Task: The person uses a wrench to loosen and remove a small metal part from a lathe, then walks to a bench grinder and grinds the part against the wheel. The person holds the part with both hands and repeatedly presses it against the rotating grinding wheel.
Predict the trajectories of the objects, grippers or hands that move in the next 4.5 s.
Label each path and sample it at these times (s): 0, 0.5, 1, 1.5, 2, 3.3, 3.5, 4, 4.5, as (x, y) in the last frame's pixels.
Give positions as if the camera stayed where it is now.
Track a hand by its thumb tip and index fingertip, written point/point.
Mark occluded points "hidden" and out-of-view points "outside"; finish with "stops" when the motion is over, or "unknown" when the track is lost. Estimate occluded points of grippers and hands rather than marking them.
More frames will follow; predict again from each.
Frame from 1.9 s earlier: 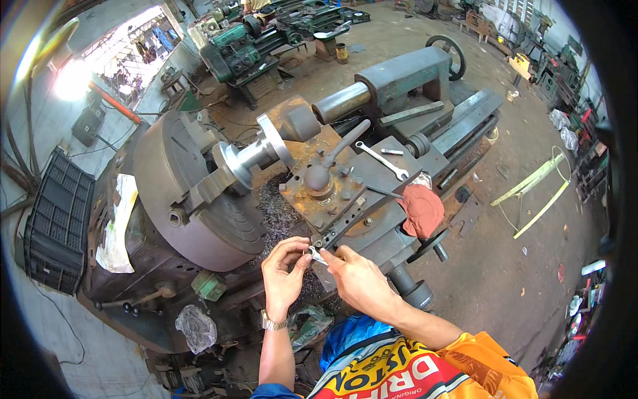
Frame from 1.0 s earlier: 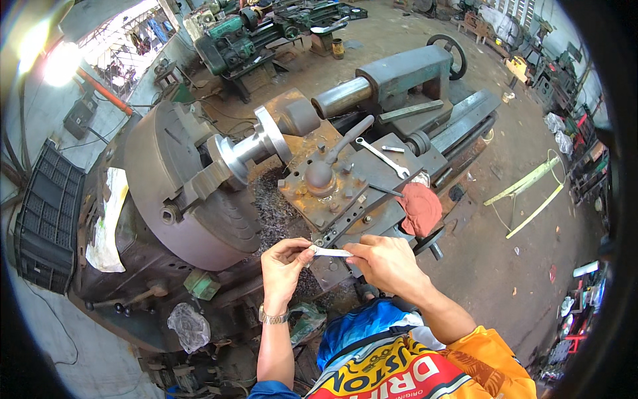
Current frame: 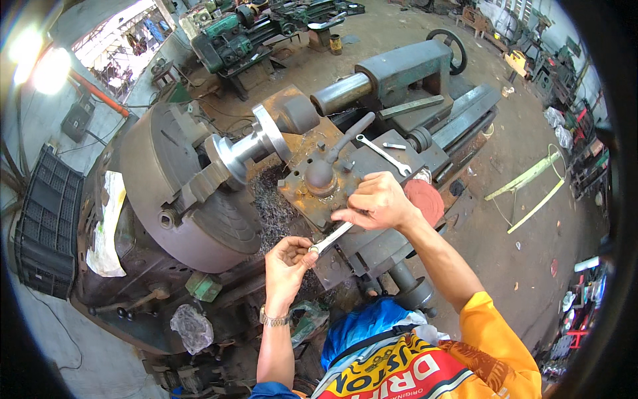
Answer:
silver combination wrench: (334, 235) (332, 221) (329, 225) (338, 264) (340, 271) (329, 210) (332, 212) (326, 209) (343, 240)
right hand: (337, 218)/(368, 213) (318, 177)/(342, 185) (315, 206)/(338, 195) (357, 287)/(350, 261) (354, 291)/(341, 264) (337, 185)/(342, 168) (341, 182)/(341, 177) (333, 172)/(329, 170) (340, 241)/(337, 240)

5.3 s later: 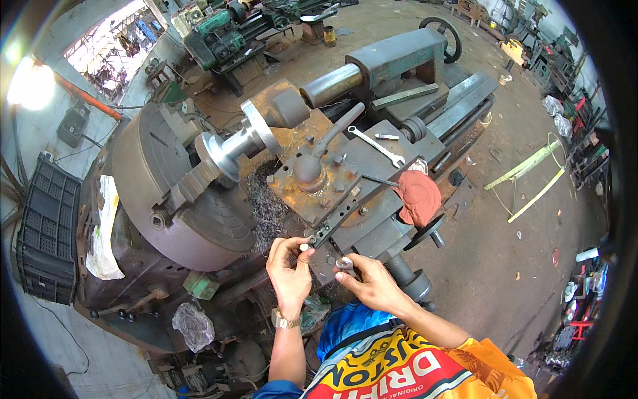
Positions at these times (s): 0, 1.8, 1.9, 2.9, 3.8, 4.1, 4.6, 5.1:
silver combination wrench: (346, 266) (316, 278) (316, 278) (318, 282) (336, 239) (331, 227) (336, 258) (331, 270)
left hand: (315, 248)/(305, 240) (302, 252)/(295, 242) (302, 251)/(296, 242) (306, 253)/(300, 245) (306, 254)/(297, 248) (307, 251)/(298, 239) (308, 262)/(299, 241) (309, 257)/(301, 239)
right hand: (337, 276)/(340, 267) (320, 300)/(314, 304) (320, 300)/(313, 304) (321, 303)/(310, 306) (358, 230)/(355, 219) (351, 212)/(349, 208) (357, 277)/(345, 264) (345, 289)/(331, 264)

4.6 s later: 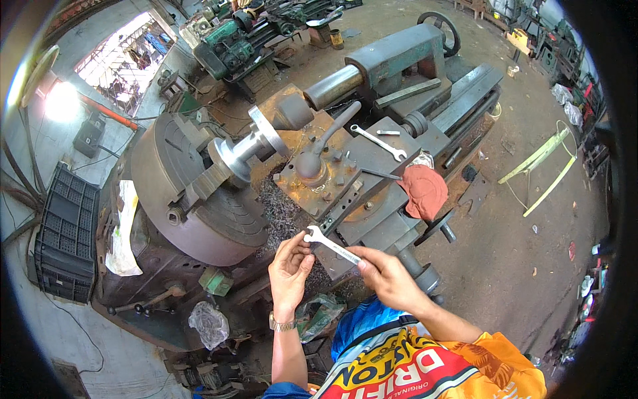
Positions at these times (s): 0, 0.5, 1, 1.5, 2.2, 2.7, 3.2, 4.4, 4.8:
silver combination wrench: (339, 249) (333, 260) (337, 239) (338, 207) (333, 251) (326, 221) (342, 199) (331, 258) (335, 254)
left hand: (313, 254)/(304, 234) (314, 249)/(306, 233) (320, 246)/(308, 234) (320, 243)/(309, 235) (316, 244)/(307, 233) (325, 245)/(308, 236) (318, 253)/(310, 255) (316, 253)/(308, 236) (317, 248)/(308, 234)
right hand: (359, 267)/(348, 255) (347, 279)/(335, 256) (359, 250)/(343, 242) (366, 213)/(359, 215) (349, 265)/(340, 259) (350, 214)/(350, 216) (374, 198)/(378, 208) (346, 275)/(346, 274) (352, 269)/(349, 269)

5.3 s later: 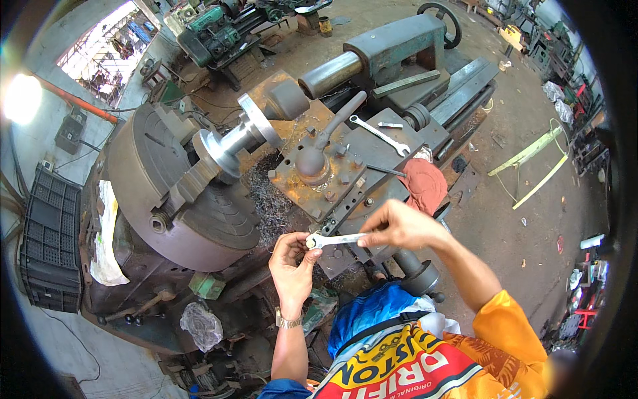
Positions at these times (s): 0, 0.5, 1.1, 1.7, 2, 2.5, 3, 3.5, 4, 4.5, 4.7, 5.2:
silver combination wrench: (341, 239) (394, 159) (369, 144) (374, 147) stops
L-shaped hex key: (386, 171) (386, 171) (386, 171) (375, 165) (409, 168) (295, 225) (293, 245) (290, 266) (300, 269) (330, 255) (319, 253) (325, 273)
left hand: (322, 249)/(307, 237) (317, 247)/(309, 236) (310, 253)/(300, 258) (313, 256)/(301, 244) (292, 252)/(286, 246) (316, 229)/(310, 216) (311, 231)/(303, 223) (312, 228)/(299, 212) (303, 226)/(296, 213) (308, 234)/(302, 213) (319, 235)/(318, 220) (313, 228)/(318, 220)
right hand: (361, 246)/(361, 239) (406, 171)/(408, 170) (381, 151)/(384, 144) (370, 169)/(370, 164) (401, 174)/(399, 166) (312, 215)/(306, 197) (249, 253)/(266, 228) (274, 249)/(294, 231) (270, 267)/(270, 247) (338, 231)/(344, 228) (330, 236)/(341, 234) (363, 267)/(361, 250)

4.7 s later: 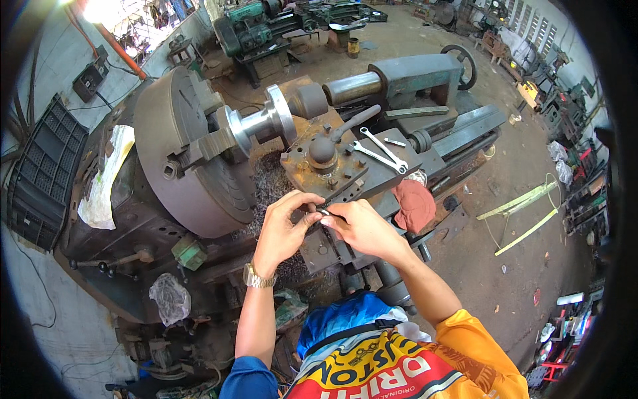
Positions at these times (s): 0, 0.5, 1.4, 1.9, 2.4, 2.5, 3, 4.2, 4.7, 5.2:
L-shaped hex key: (324, 211) (337, 227) (345, 210) (341, 214) (332, 233) (330, 238) (333, 236) (342, 218) (400, 240) (343, 321)
left hand: (315, 217)/(318, 204) (310, 213)/(317, 205) (337, 211)/(320, 209) (314, 216)/(320, 208) (305, 213)/(315, 209) (303, 214)/(315, 211) (325, 230)/(318, 218) (302, 237)/(290, 223) (306, 223)/(305, 210) (300, 204)/(297, 192)
right hand: (326, 220)/(335, 222) (351, 251)/(352, 238) (357, 216)/(364, 204) (357, 219)/(362, 216) (341, 256)/(348, 242) (335, 263)/(343, 247) (337, 260)/(347, 244) (357, 230)/(355, 219) (406, 269)/(397, 261) (351, 342)/(344, 333)

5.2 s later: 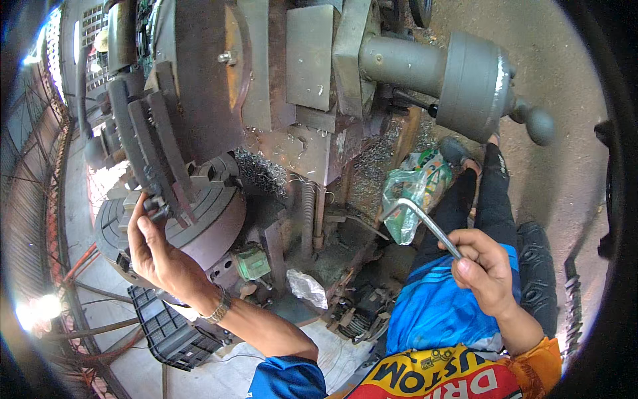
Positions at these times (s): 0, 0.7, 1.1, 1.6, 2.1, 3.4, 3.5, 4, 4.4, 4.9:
L-shaped hex key: (429, 221) (427, 199) (325, 216) (142, 232) (138, 215) (134, 188) (137, 213) (138, 229) (130, 180) (125, 165)
left hand: (137, 216)/(142, 195) (140, 220)/(139, 203) (167, 219)/(164, 199) (159, 213)/(144, 194) (151, 191)/(145, 182) (145, 184)/(145, 177) (160, 189)/(154, 178) (164, 191)/(158, 183) (163, 189)/(157, 179) (145, 183)/(141, 169)
right hand: (458, 263)/(445, 239) (450, 236)/(446, 218) (365, 284)/(357, 234) (163, 266)/(155, 240) (118, 207)/(140, 190) (125, 189)/(143, 151) (145, 230)/(153, 199) (138, 231)/(152, 216) (84, 109)/(114, 103) (103, 152)/(136, 120)

